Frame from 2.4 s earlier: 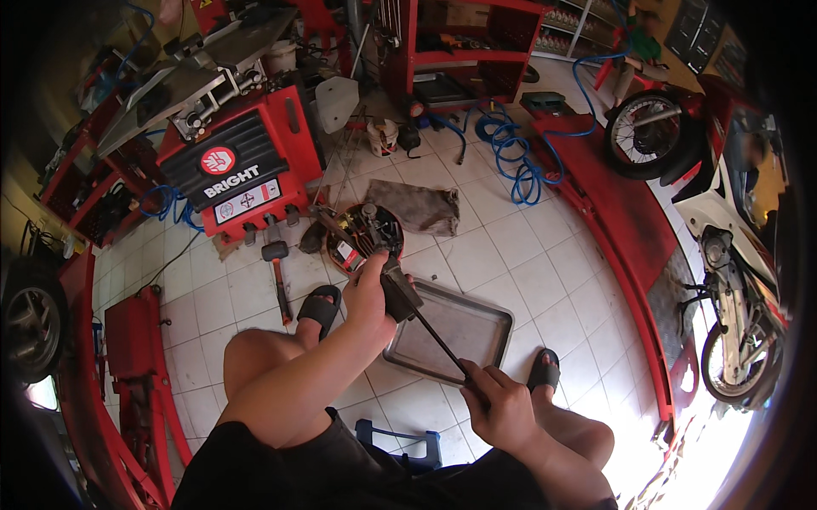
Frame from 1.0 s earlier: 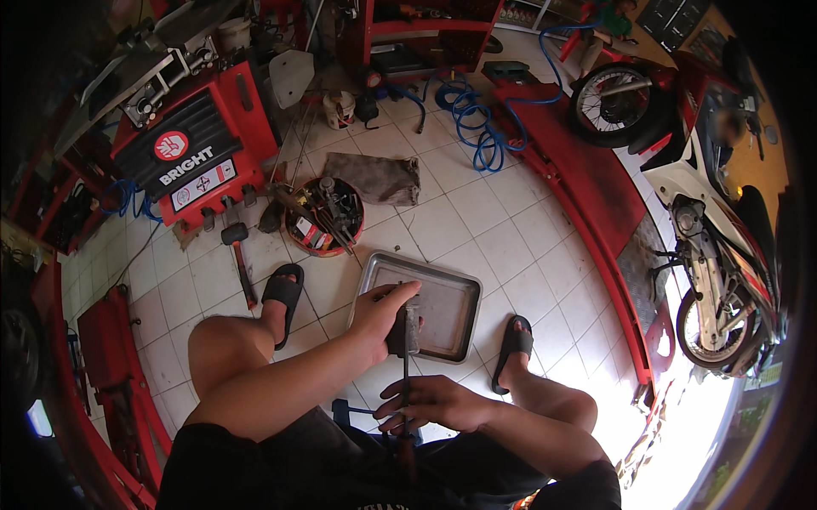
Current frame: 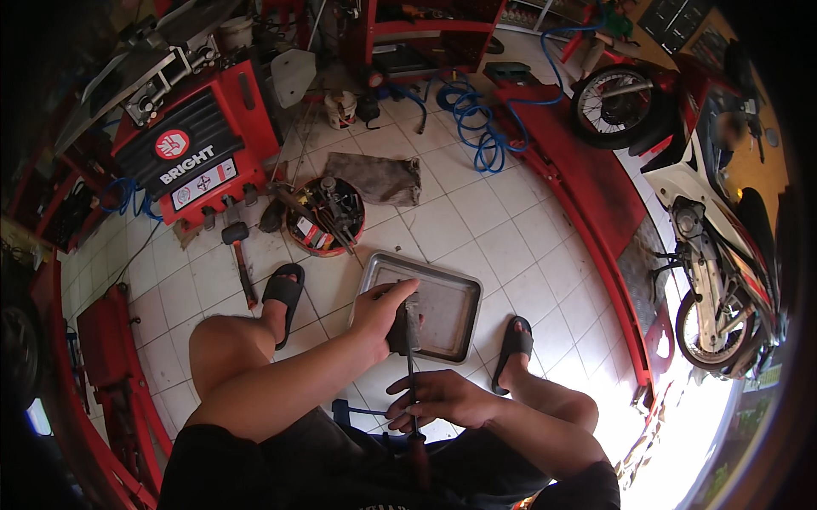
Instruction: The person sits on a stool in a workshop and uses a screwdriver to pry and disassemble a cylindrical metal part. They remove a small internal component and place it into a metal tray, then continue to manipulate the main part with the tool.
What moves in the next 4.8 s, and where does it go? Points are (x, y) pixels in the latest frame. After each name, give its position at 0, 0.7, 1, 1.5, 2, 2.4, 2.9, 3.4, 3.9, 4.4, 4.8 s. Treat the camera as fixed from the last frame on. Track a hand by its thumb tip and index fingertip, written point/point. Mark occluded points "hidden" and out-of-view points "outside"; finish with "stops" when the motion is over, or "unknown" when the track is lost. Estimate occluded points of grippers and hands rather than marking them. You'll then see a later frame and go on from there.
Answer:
cylindrical metal motor part: (403, 326) (406, 326) (411, 322) (395, 252) (407, 258) (416, 293) (413, 294) (413, 280) (415, 261) (417, 271) (415, 270)
long red-handled screwdriver: (414, 408) (421, 409) (410, 400) (414, 375) (424, 359) (429, 365) (427, 369) (431, 362) (438, 354) (425, 345) (426, 345)
left hand: (413, 280)/(410, 290) (416, 279)/(411, 288) (423, 280)/(417, 286) (415, 232)/(405, 227) (421, 236)/(413, 229) (421, 242)/(419, 258) (420, 248)/(414, 257) (425, 244)/(420, 251) (426, 225)/(420, 226) (423, 231)/(422, 239) (425, 233)/(419, 237)
right hand: (410, 409)/(391, 395) (407, 410)/(403, 403) (408, 401)/(391, 390) (406, 389)/(412, 380) (418, 374)/(420, 365) (426, 375)/(423, 369) (421, 374)/(419, 368) (415, 368)/(436, 360) (426, 349)/(426, 341) (427, 349)/(417, 338) (427, 351)/(418, 338)

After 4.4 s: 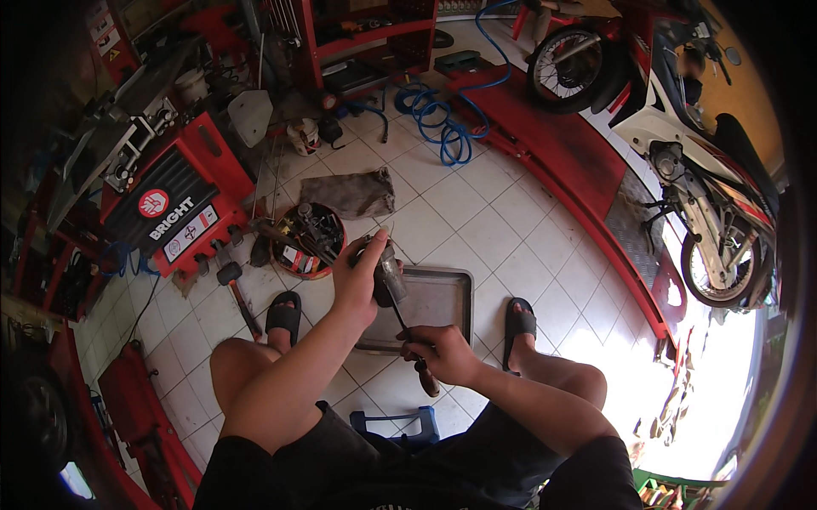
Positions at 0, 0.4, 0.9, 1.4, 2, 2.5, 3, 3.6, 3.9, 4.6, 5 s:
cylindrical metal motor part: (384, 273) (382, 273) (382, 270) (380, 272) (380, 273) (377, 271) (361, 256) (341, 262) (340, 262) (337, 269) (329, 271)
long red-handled screwdriver: (411, 342) (411, 341) (412, 340) (411, 337) (412, 338) (414, 341) (416, 334) (438, 354) (442, 348) (430, 322) (419, 339)
small metal screw: hidden hidden hidden hidden hidden hidden hidden (421, 335) (426, 331) (410, 304) hidden
left hand: (381, 235)/(384, 243) (384, 236)/(381, 242) (380, 233)/(378, 238) (380, 234)/(378, 240) (382, 235)/(380, 243) (387, 237)/(382, 246) (360, 218)/(356, 225) (329, 218)/(327, 224) (325, 214)/(325, 224) (313, 223)/(338, 237) (307, 232)/(343, 233)
right hand: (414, 345)/(402, 336) (414, 347)/(403, 336) (413, 344)/(404, 335) (413, 343)/(405, 334) (414, 344)/(406, 334) (407, 352)/(419, 337) (410, 340)/(412, 333) (420, 335)/(421, 337) (424, 329)/(424, 333) (423, 325)/(413, 329) (426, 351)/(406, 339)

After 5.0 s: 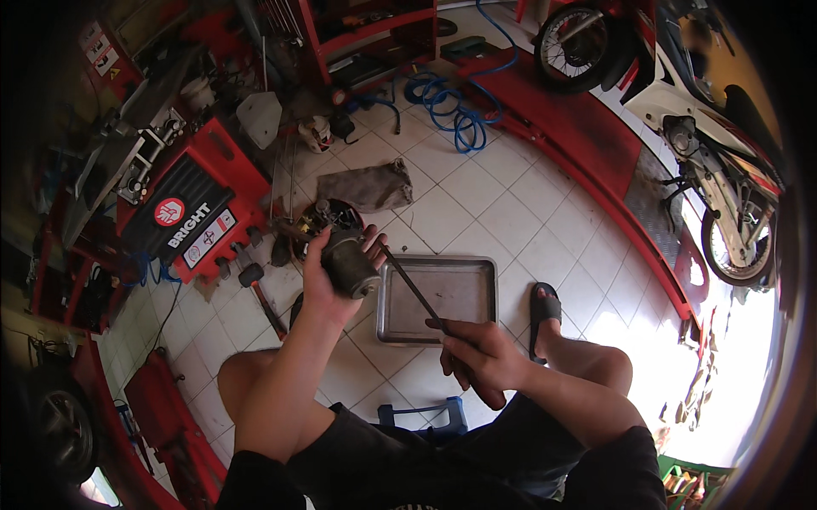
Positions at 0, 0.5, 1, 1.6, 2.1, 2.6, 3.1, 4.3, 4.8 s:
cylindrical metal motor part: (350, 265) (361, 265) (362, 267) (360, 266) (367, 270) (359, 265) (361, 265) (375, 270) (390, 286)
long red-handled screwdriver: (444, 329) (444, 330) (447, 327) (445, 330) (444, 330) (444, 329) (445, 329) (428, 329) (437, 347)
left hand: (325, 228)/(361, 226) (337, 227)/(368, 228) (339, 230)/(368, 232) (339, 230)/(365, 231) (341, 233)/(370, 232) (335, 229)/(363, 228) (333, 229)/(373, 225) (358, 235)/(380, 223) (379, 253)/(400, 243)
right hand: (451, 341)/(431, 329) (448, 335)/(427, 330) (451, 329)/(430, 327) (448, 332)/(427, 333) (445, 330)/(428, 336) (446, 332)/(429, 337) (447, 335)/(432, 340) (436, 336)/(415, 333) (436, 355)/(428, 361)

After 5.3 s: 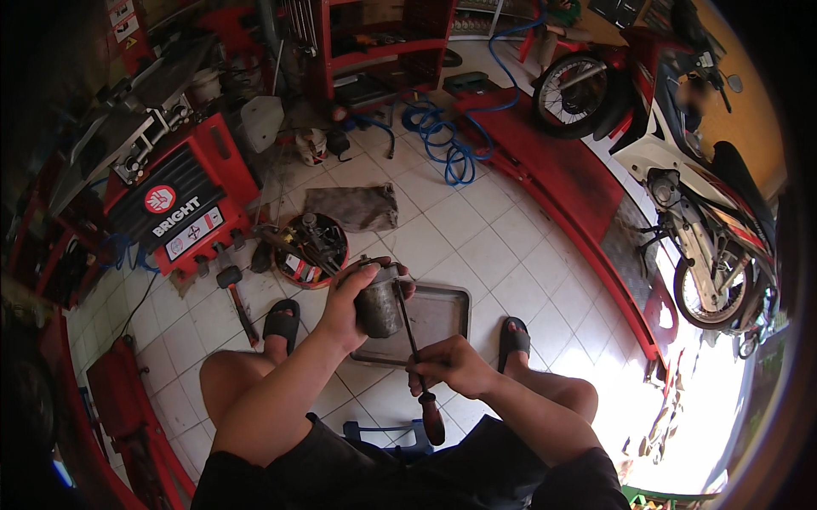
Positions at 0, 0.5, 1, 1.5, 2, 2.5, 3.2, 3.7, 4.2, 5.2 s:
cylindrical metal motor part: (378, 301) (363, 289) (335, 269) (342, 272) (341, 278) (354, 292) (378, 306) (389, 302) stops
long red-handled screwdriver: (417, 363) (434, 360) (410, 341) (418, 331) (408, 347) (414, 354) (418, 367) (416, 367) (426, 366) (433, 374)
left hand: (370, 268)/(387, 262) (345, 253)/(366, 253) (314, 233)/(338, 235) (326, 238)/(341, 239) (326, 240)/(344, 238) (342, 254)/(361, 249) (373, 275)/(389, 266) (390, 269)/(401, 266) stops
right hand: (416, 367)/(407, 369) (442, 358)/(405, 332) (442, 378)/(404, 378) (442, 357)/(434, 362) (433, 371)/(414, 379) (428, 361)/(409, 378) (412, 379)/(413, 370) (412, 370)/(409, 362) (414, 365)/(401, 361) (424, 379)/(412, 360)

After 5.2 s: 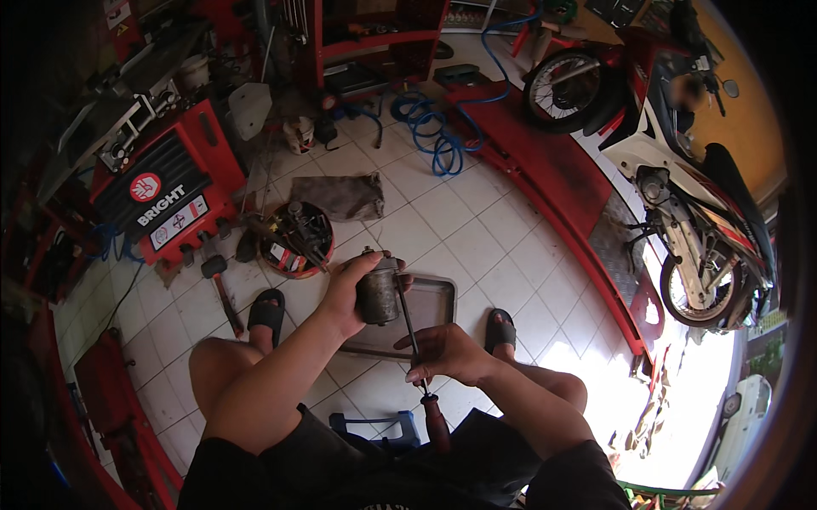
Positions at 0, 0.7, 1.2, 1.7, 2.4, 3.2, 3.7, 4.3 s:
cylindrical metal motor part: (377, 289) (377, 288) (380, 292) (381, 291) (383, 295) (371, 279) (370, 271) (361, 270)
long red-handled screwdriver: (420, 365) (408, 361) (407, 364) (410, 363) (419, 367) (424, 354) (434, 355) (462, 319)
left hand: (377, 254)/(388, 257) (374, 253)/(387, 254) (380, 255)/(392, 256) (380, 255)/(391, 256) (385, 258)/(396, 259) (364, 242)/(375, 243) (365, 234)/(374, 234) (350, 232)/(366, 235)
right hand: (410, 370)/(398, 350) (408, 373)/(394, 356) (408, 370)/(393, 364) (411, 372)/(394, 360) (407, 374)/(411, 371) (413, 352)/(416, 355) (422, 353)/(426, 357) (448, 311)/(433, 335)

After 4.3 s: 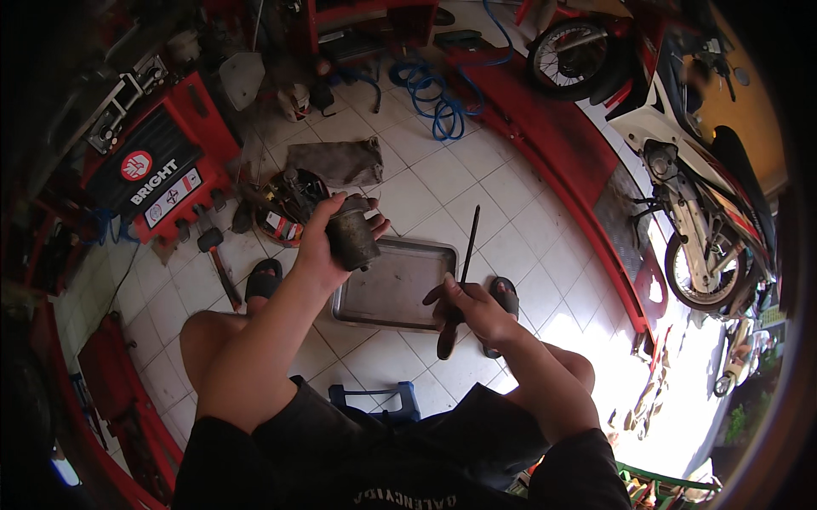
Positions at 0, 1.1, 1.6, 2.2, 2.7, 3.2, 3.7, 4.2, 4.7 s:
cylindrical metal motor part: (352, 235) (395, 247) (386, 257) (357, 232) (344, 254) (343, 257) (345, 259) (350, 259) (356, 265)
long red-handled screwdriver: (461, 287) (437, 262) (423, 299) (430, 301) (412, 311) (409, 314) (408, 316) (415, 293) (398, 329)
left hand: (340, 194)/(357, 198) (359, 208)/(387, 224) (321, 213)/(387, 208) (334, 189)/(351, 202) (339, 205)/(339, 214) (338, 208)/(339, 215) (341, 210)/(338, 218) (347, 215)/(341, 224) (370, 223)/(362, 233)
right hand: (446, 278)/(430, 303) (401, 276)/(418, 282) (420, 259)/(402, 292) (420, 286)/(404, 301) (418, 322)/(401, 320) (410, 321)/(396, 318) (410, 324)/(394, 323) (421, 308)/(417, 301) (401, 349)/(396, 341)

